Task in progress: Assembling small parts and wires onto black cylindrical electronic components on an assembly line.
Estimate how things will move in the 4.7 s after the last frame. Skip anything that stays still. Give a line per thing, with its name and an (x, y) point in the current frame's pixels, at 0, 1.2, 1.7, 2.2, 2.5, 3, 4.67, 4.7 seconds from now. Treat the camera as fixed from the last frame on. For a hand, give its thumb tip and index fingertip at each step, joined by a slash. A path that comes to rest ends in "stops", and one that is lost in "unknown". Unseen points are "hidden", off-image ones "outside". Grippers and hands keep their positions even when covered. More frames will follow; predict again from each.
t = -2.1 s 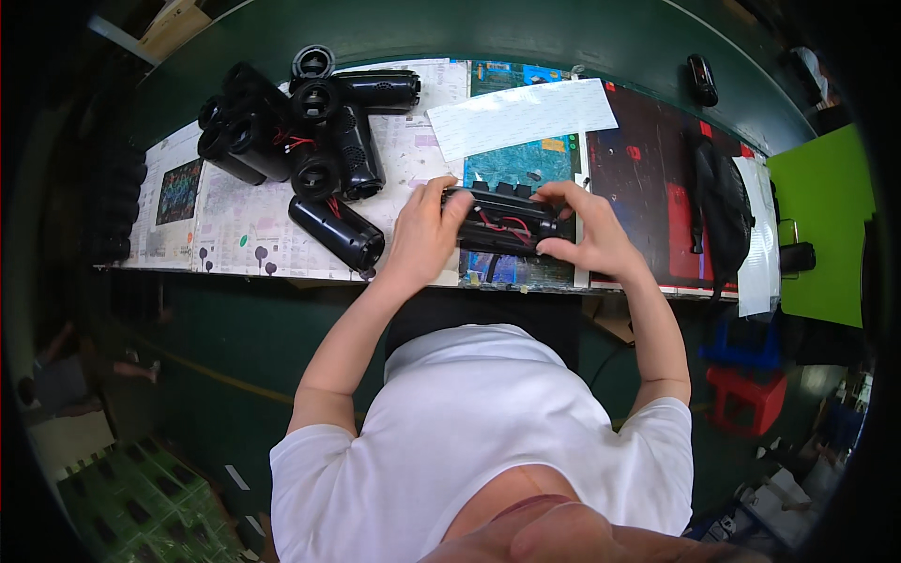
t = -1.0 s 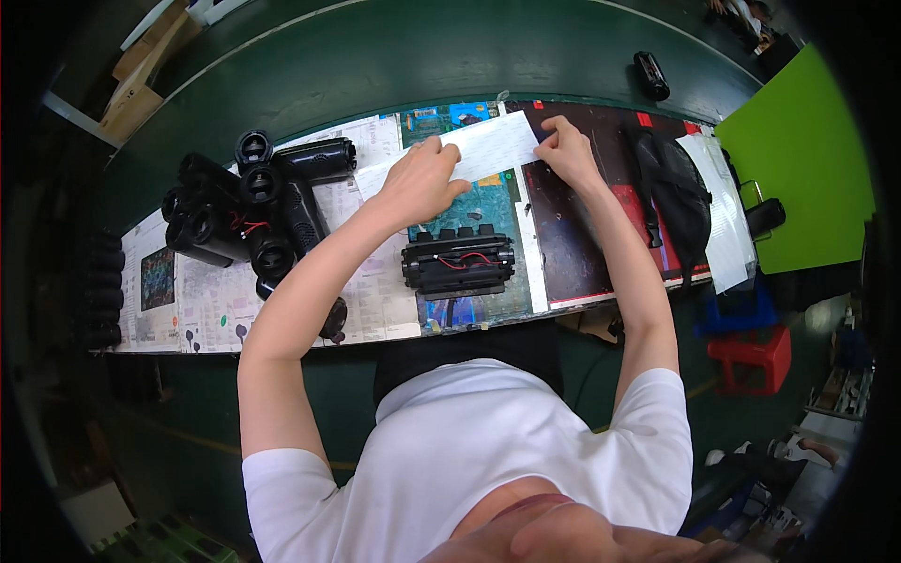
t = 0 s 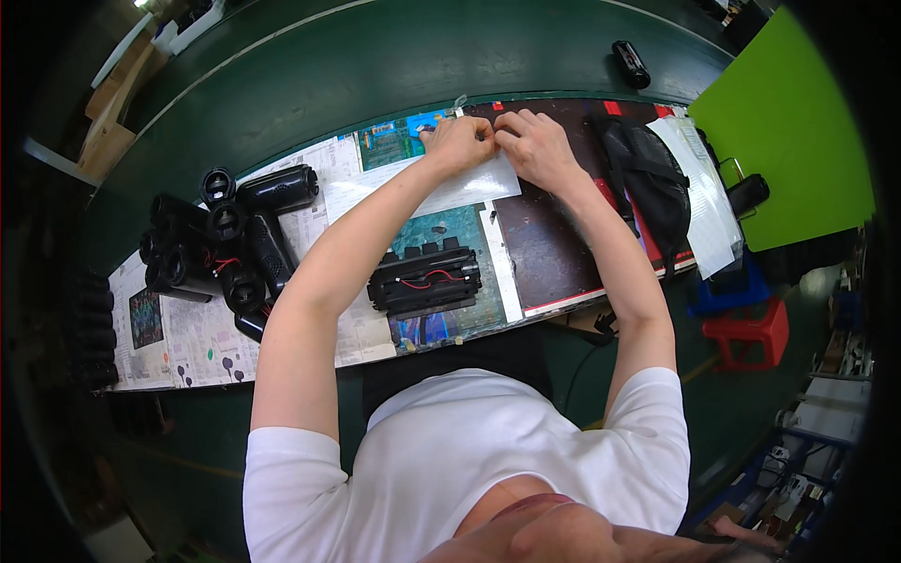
glossy white sheet of adhesive strips: (424, 184) (392, 192) stops
thin translucent adhesive strip: hidden (453, 147) (453, 141) (437, 161) (410, 238) (425, 258) (388, 225) (388, 230)
left hand: (499, 148)/(488, 148) (429, 154)/(418, 154) (433, 144)/(420, 144) (406, 171)/(396, 171) (377, 253)/(369, 255) (394, 279)/(385, 278) (383, 270)/(372, 272) (378, 273)/(367, 275)
right hand: (509, 146)/(503, 140) (494, 175)/(485, 162) (484, 173)/(473, 162) (477, 185)/(466, 178) (454, 226)/(452, 226) (466, 258)/(468, 256) (417, 209)/(421, 197) (415, 208)/(420, 196)

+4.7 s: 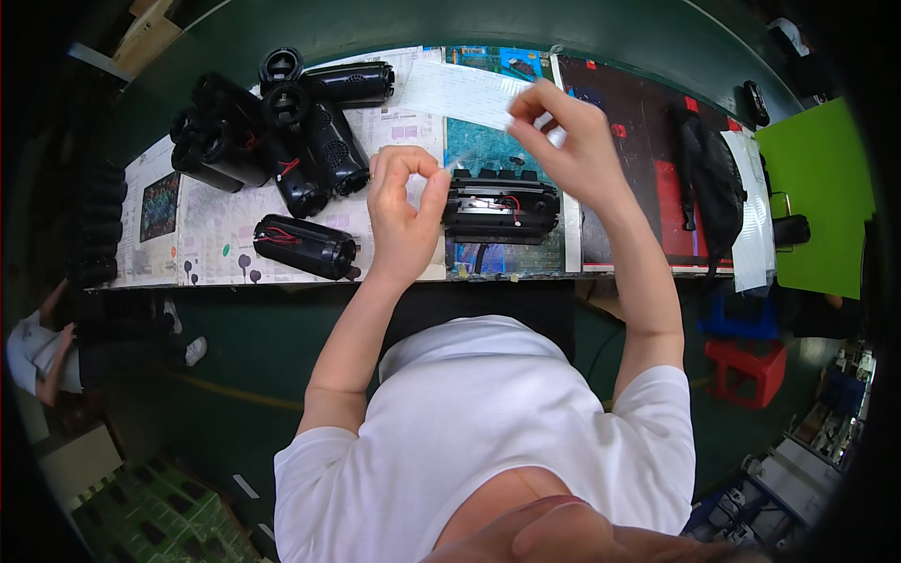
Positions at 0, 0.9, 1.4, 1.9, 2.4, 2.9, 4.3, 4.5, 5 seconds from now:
black cylindrical housing with red wires: (500, 207) (500, 207) (497, 206) (491, 204) (574, 19) (674, 50) stops
black cylindrical housing with red wires: (306, 246) (306, 246) (306, 246) (306, 246) (297, 248) (459, 246) (506, 208) stops
glossy white sheet of adhesive strips: (493, 97) (493, 97) (493, 97) (493, 97) (493, 97) (493, 97) (567, 133) (568, 143) (558, 145)
thin translucent adhesive strip: (476, 144) (504, 213) (503, 213) hidden hidden hidden hidden hidden hidden
left hand: (451, 186)/(439, 185) (466, 214)/(456, 215) (490, 238)/(489, 220) (482, 234)/(456, 215) (327, 289)/(332, 232) (442, 233)/(403, 188) (562, 194)/(542, 153) (597, 141)/(594, 104) (628, 147)/(622, 131)
right hand: (512, 129)/(519, 118) (539, 216)/(544, 215) (533, 236)/(531, 220) (531, 235)/(552, 220) (582, 41)/(597, 27) (564, 191)/(546, 152) (623, 149)/(597, 119) (620, 147)/(596, 117) (643, 143)/(642, 133)

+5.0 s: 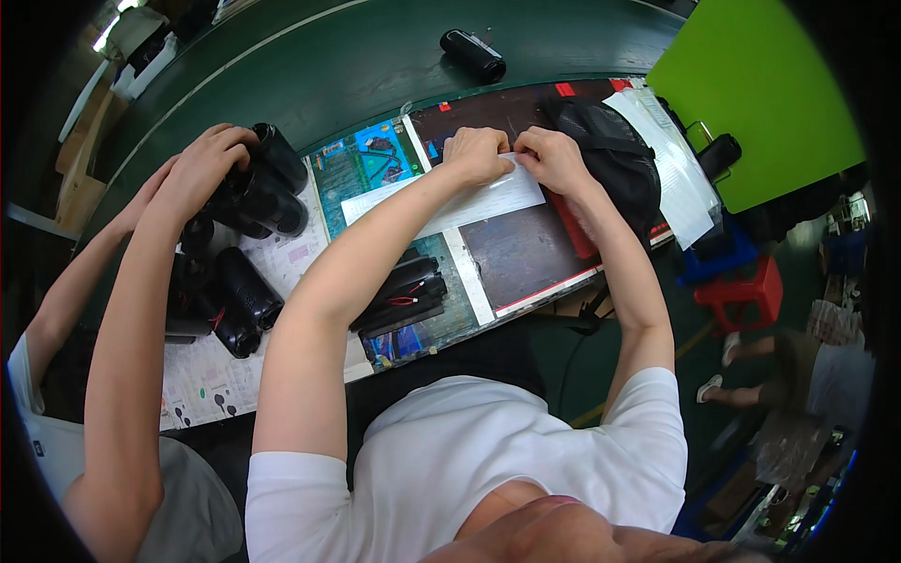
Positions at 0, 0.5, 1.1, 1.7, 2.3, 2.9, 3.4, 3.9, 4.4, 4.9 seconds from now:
black cylindrical housing with red wires: (400, 293) (400, 293) (400, 293) (400, 293) (400, 293) (400, 293) (400, 293) (400, 293) (380, 303) (390, 299)
thin translucent adhesive strip: (510, 156) (546, 143) (432, 161) (398, 280) (396, 275) (395, 275) (395, 277) (395, 278) (391, 276) (387, 274)
left hand: (511, 170)/(501, 156) (499, 163)/(492, 141) (417, 180)/(407, 186) (362, 296)/(353, 298) (364, 289)/(351, 291) (369, 290)/(357, 292) (369, 293)/(355, 294) (370, 294)/(352, 292) (382, 313)/(349, 285) (364, 289)/(353, 291)
right hand: (525, 159)/(520, 149) (570, 139)/(574, 138) (472, 171)/(466, 164) (433, 262)/(431, 260) (431, 259)/(430, 257) (431, 264)/(429, 263) (432, 263)/(429, 262) (425, 262)/(433, 262) (366, 282)/(336, 264) (412, 258)/(405, 243)

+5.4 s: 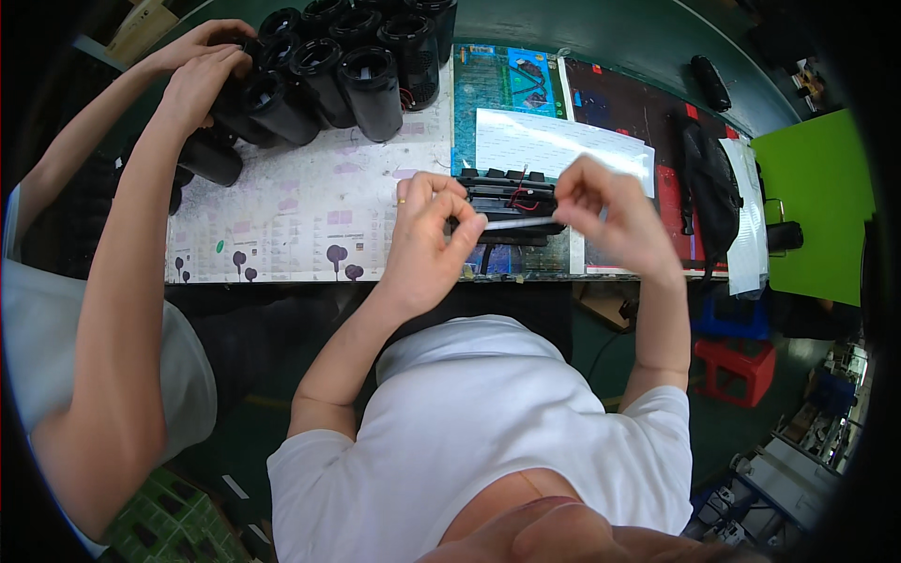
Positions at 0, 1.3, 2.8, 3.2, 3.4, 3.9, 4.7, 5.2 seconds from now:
black cylindrical housing with red wires: (508, 208) (511, 202) (673, 53) stops
black cylindrical housing with red wires: (282, 110) (282, 110) (516, 209) stops
thin translucent adhesive strip: hidden hidden hidden hidden hidden hidden (561, 111) (528, 130)
left hand: (480, 225)/(467, 223) (499, 233)/(500, 210) (478, 243)/(480, 187) (484, 237)/(493, 179) (520, 190)/(518, 144) (627, 153)/(616, 145) (537, 133)/(516, 133) (498, 134)/(493, 142)
right hand: (559, 213)/(565, 197) (528, 233)/(536, 213) (553, 239)/(554, 182) (562, 231)/(575, 183) (643, 163)/(648, 141) (642, 156)/(643, 153) (601, 132)/(596, 120) (570, 150)/(559, 137)

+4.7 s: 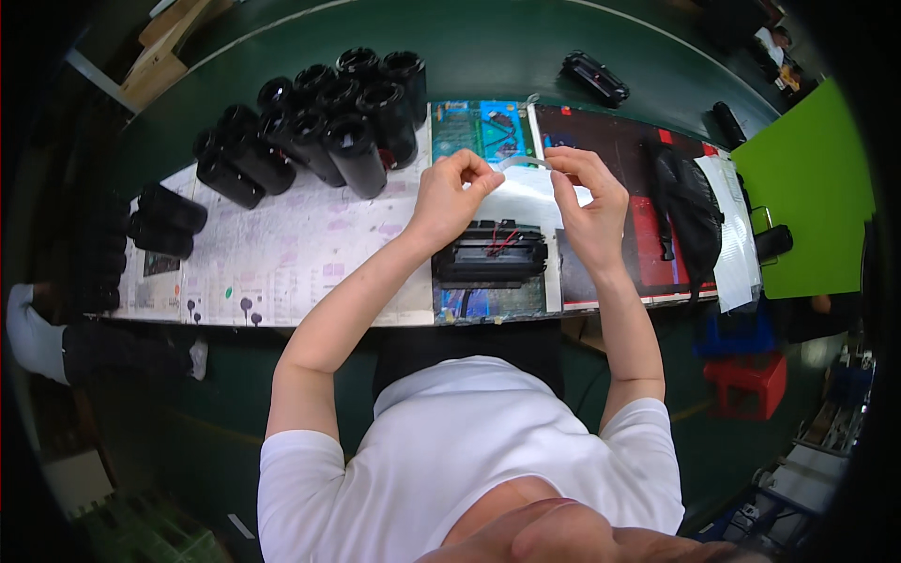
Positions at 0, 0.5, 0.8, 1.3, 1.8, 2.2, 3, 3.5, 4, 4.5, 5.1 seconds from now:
thin translucent adhesive strip: (521, 159) (493, 181) (492, 184) (486, 227) (488, 235) (494, 238) (480, 233) (484, 228) (493, 260) (497, 261) hidden
left hand: (503, 183)/(484, 184) (467, 188)/(464, 195) (470, 193)/(460, 200) (456, 231)/(444, 229) (454, 243)/(449, 245) (458, 248)/(447, 239) (456, 244)/(447, 240) (452, 243)/(442, 248) (461, 262)/(453, 262) (462, 268)/(450, 255) (481, 284)/(463, 264)
right hand: (557, 174)/(552, 163) (532, 195)/(521, 184) (524, 194)/(516, 185) (518, 231)/(516, 230) (527, 240)/(527, 234) (537, 241)/(547, 230) (509, 227)/(508, 215) (516, 212)/(520, 201) (523, 256)/(529, 248) (532, 278)/(535, 255) (529, 280)/(542, 263)

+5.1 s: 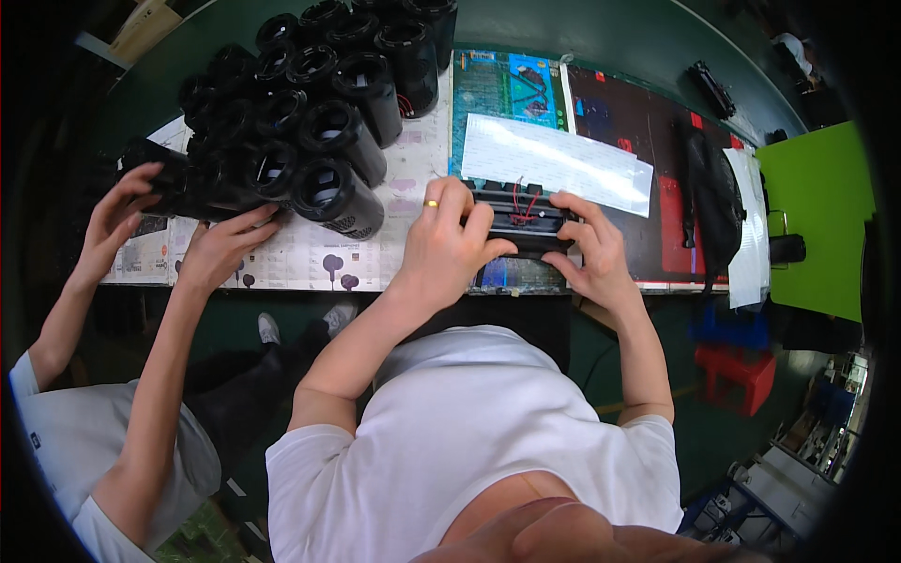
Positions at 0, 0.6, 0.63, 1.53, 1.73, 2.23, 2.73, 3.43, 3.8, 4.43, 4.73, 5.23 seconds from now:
black cylindrical housing with red wires: (521, 221) (575, 29) (570, 27) (619, 43) stops
black cylindrical housing with red wires: (338, 198) (345, 201) (343, 205) (510, 224) (513, 223) (513, 223) (513, 223) (513, 223) (513, 223) (513, 223) (513, 223) (498, 224)
thin translucent adhesive strip: hidden hidden hidden hidden hidden hidden (660, 168) (506, 125) (518, 191) (520, 201) (519, 202) (489, 197)
left hand: (503, 253)/(485, 230) (366, 220)/(345, 194) (367, 223)/(348, 198) (474, 254)/(457, 197) (479, 204)/(477, 166) (590, 188)/(611, 168) (585, 194)/(605, 158) (480, 143)/(471, 145) (481, 193)/(469, 188) (481, 207)/(471, 204) (484, 209)/(475, 202) (481, 249)/(473, 196)
right hand: (552, 254)/(570, 239) (574, 55)/(584, 30) (568, 56)/(578, 27) (534, 245)/(532, 198) (633, 167)/(636, 148) (624, 167)/(626, 160) (681, 167)/(681, 164) (547, 140)/(538, 127) (550, 196)/(548, 192) (554, 210)/(557, 206) (554, 209)/(558, 206) (507, 204)/(506, 175)

